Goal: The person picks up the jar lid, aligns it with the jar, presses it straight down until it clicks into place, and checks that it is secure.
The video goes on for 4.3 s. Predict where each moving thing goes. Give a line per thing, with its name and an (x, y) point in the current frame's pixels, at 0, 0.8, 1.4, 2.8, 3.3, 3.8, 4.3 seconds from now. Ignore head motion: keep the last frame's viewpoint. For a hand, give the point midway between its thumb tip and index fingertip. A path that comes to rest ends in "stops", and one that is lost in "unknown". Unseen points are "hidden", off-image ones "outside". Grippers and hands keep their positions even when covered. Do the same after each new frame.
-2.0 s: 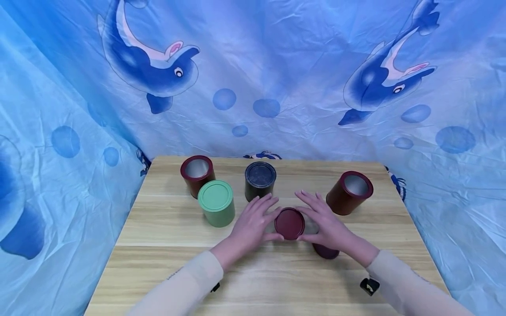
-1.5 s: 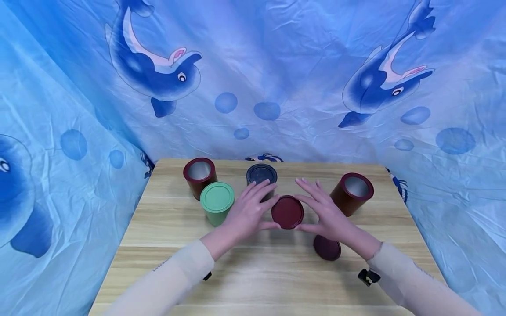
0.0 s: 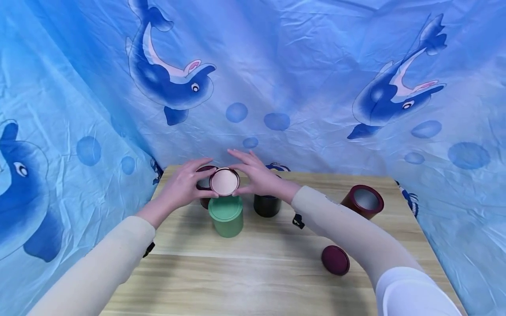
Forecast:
dark red round jar lid: (225, 182) (208, 179) stops
left hand: (211, 184) (197, 181) (193, 182) (192, 179) (193, 178) stops
right hand: (225, 182) (211, 180) (207, 180) stops

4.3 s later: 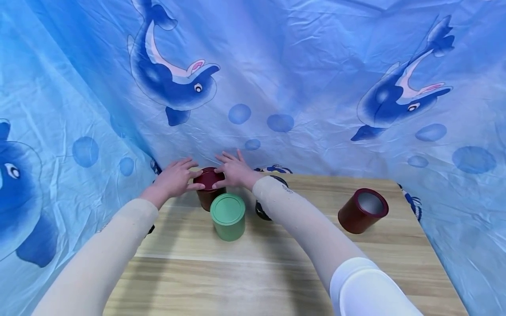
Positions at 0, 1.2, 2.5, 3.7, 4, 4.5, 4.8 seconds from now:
left hand: (197, 180) (197, 181) (251, 185) (308, 250) (311, 252) (316, 259) unknown
right hand: (208, 179) (207, 179) (286, 198) (334, 258) (339, 262) stops

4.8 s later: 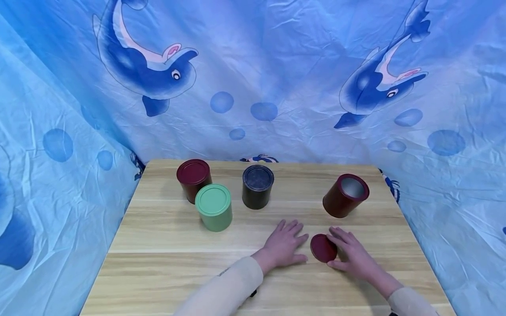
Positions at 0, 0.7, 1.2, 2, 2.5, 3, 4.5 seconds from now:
dark red round jar lid: (323, 248) (311, 250) (308, 250) (308, 249) (307, 248) (306, 248) (344, 204)
right hand: (324, 252) (314, 254) (311, 253) (311, 252) (310, 253) (308, 252) (348, 209)

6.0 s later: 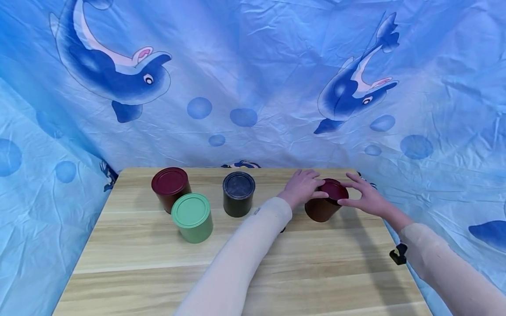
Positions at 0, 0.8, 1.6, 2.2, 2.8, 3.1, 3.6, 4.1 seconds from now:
left hand: (325, 190) (325, 189) (326, 189) (326, 190) (325, 191) (325, 190) (322, 189) (296, 183)

